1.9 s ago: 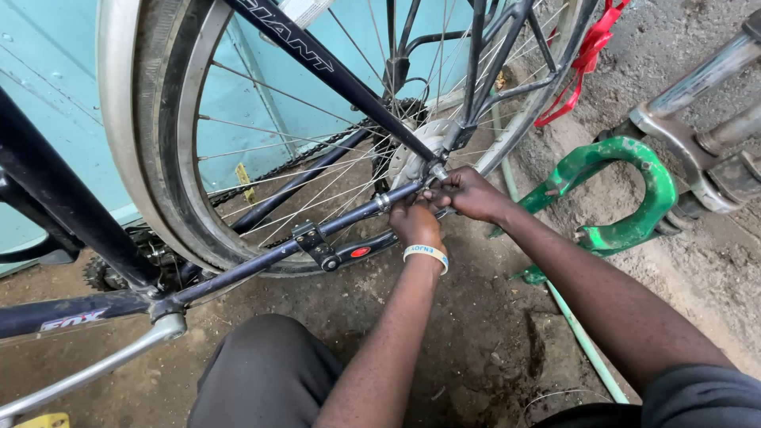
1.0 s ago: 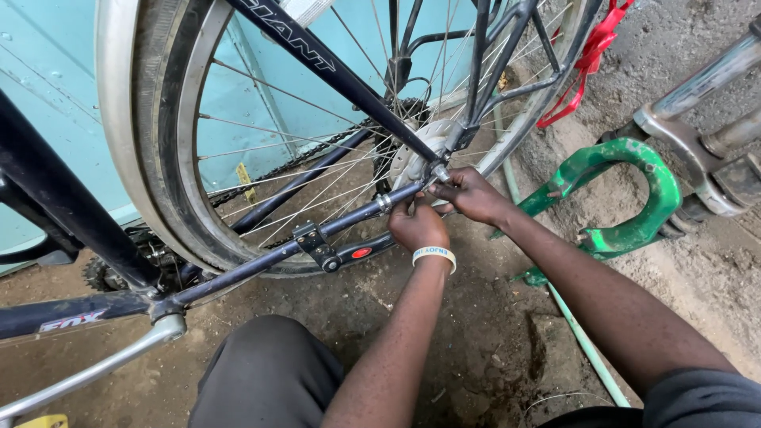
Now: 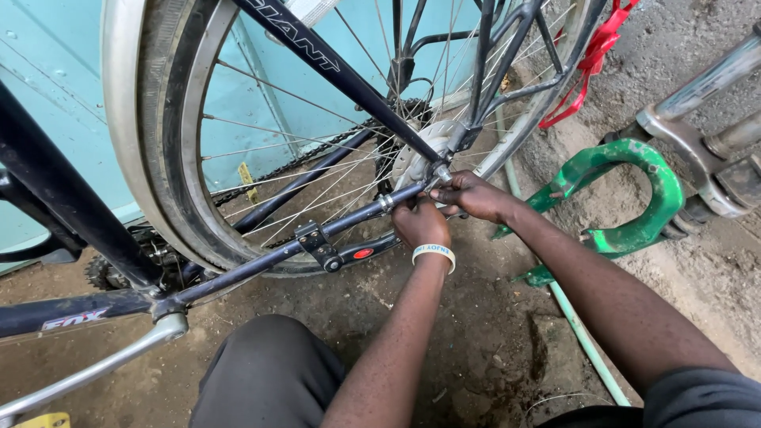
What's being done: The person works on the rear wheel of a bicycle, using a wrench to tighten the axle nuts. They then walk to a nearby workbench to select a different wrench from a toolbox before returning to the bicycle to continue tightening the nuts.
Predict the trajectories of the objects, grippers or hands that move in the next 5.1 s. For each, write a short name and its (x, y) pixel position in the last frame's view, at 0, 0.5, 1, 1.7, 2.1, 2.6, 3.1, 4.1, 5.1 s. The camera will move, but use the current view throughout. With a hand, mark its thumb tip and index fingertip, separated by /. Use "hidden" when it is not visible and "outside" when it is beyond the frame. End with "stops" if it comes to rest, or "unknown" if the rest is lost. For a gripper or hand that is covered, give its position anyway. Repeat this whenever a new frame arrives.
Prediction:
small metal nut: hidden hidden hidden hidden hidden (465, 195) (448, 195) (438, 192) hidden
right hand: (434, 195)/(431, 200) (431, 190)/(424, 196) (433, 192)/(430, 195) (476, 182)/(479, 182) (471, 181)/(469, 182) (464, 195)/(458, 189) (454, 199)/(442, 184) (441, 192)/(436, 189) (429, 197)/(430, 193)

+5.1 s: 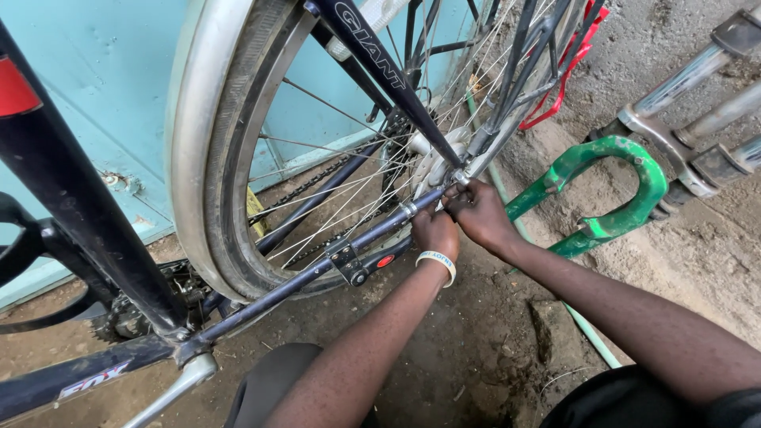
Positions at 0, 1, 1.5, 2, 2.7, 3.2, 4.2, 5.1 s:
left hand: (442, 213)/(444, 200) (442, 216)/(441, 201) (443, 216)/(441, 200) (442, 212)/(439, 198) (452, 217)/(445, 201) (454, 217)/(447, 201) (452, 217)/(445, 202) (458, 213)/(447, 200)
right hand: (448, 203)/(447, 199) (455, 202)/(453, 202) (446, 200)/(447, 200) (440, 203)/(444, 199) (471, 205)/(464, 191) (454, 201)/(460, 192) (450, 200)/(453, 195) (446, 197)/(448, 192)

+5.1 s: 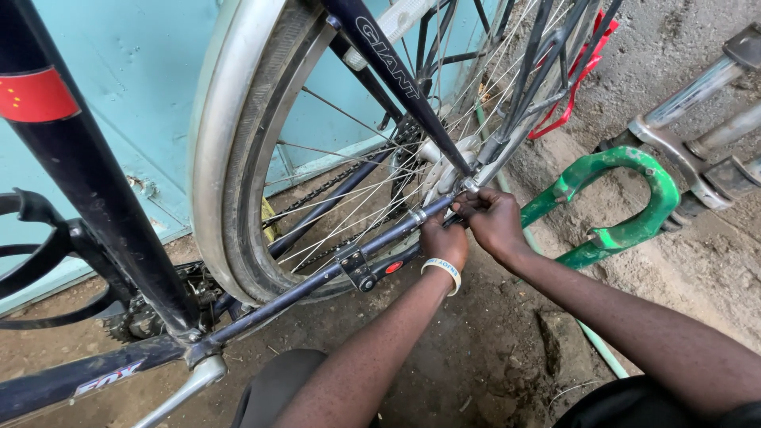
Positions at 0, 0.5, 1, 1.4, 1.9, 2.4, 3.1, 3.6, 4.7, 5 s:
left hand: (467, 220)/(456, 208) (458, 214)/(455, 204) (456, 220)/(457, 203) (461, 220)/(456, 204) (461, 222)/(456, 205) (451, 228)/(451, 213) (450, 242)/(438, 207) (455, 239)/(448, 198) (461, 219)/(451, 196) (463, 228)/(455, 198)
right hand: (454, 205)/(457, 199) (453, 207)/(457, 205) (456, 206)/(461, 203) (457, 202)/(458, 209) (471, 202)/(470, 199) (433, 283)/(430, 275) (436, 270)/(437, 264) (462, 194)/(469, 192) (451, 198)/(459, 193) (454, 199)/(459, 194)

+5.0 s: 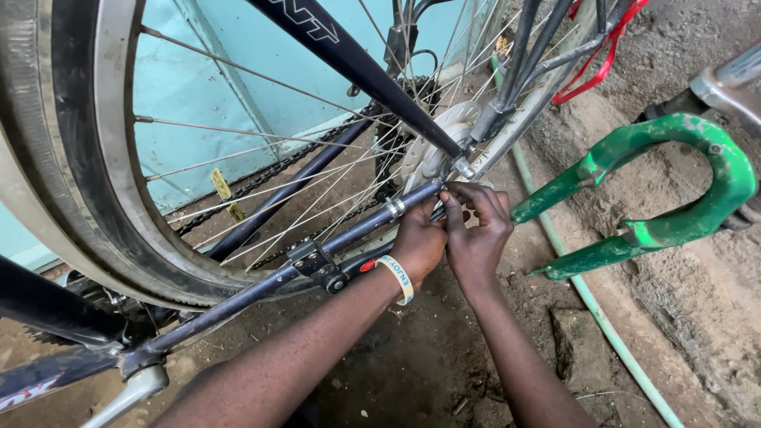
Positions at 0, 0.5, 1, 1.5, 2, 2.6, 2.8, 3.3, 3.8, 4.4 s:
left hand: (452, 229)/(447, 189) (450, 222)/(444, 186) (452, 221)/(451, 186) (450, 216)/(451, 187) (446, 227)/(447, 190) (442, 234)/(440, 193) (447, 231)/(443, 182) (444, 236)/(446, 188) (451, 203)/(444, 185) (429, 243)/(426, 200)
right hand: (443, 192)/(449, 186) (448, 192)/(453, 188) (451, 184)/(457, 203) (450, 188)/(460, 197) (450, 194)/(459, 204) (465, 186)/(469, 203) (450, 196)/(461, 207) (453, 185)/(445, 204) (448, 196)/(457, 205) (444, 209)/(456, 196)

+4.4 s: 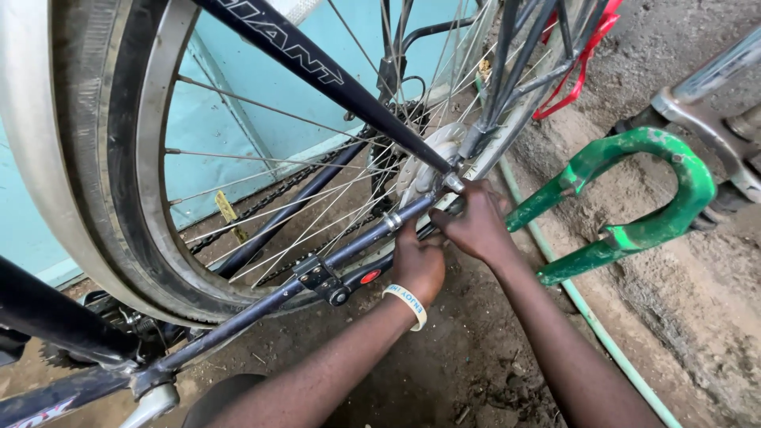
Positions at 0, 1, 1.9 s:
left hand: (426, 250)/(422, 211) (447, 230)/(429, 200) (454, 245)/(445, 210)
right hand: (438, 219)/(449, 207) (443, 212)/(450, 204) (508, 173)/(492, 190)

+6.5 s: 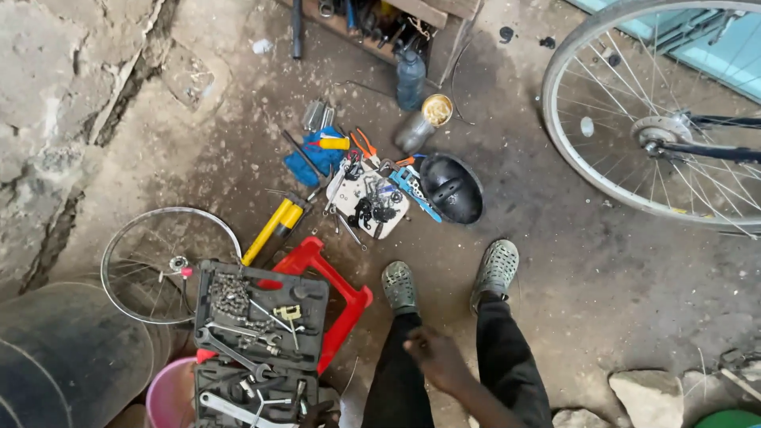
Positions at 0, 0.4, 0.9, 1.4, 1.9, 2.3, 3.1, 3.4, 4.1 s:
left hand: (336, 416)/(329, 401) (373, 363)/(370, 355) (451, 262)/(451, 261) (442, 245)/(443, 246) (444, 244)/(445, 244) (444, 242)/(447, 244) (412, 248)/(412, 244) (405, 244)/(407, 243) (374, 257)/(368, 256)
right hand: (406, 341)/(408, 338) (436, 336)/(433, 334) (461, 228)/(462, 230) (447, 203)/(451, 201) (454, 203)/(452, 201) (454, 207)/(455, 210) (400, 214)/(400, 213) (387, 218)/(388, 202) (347, 202)/(348, 197)

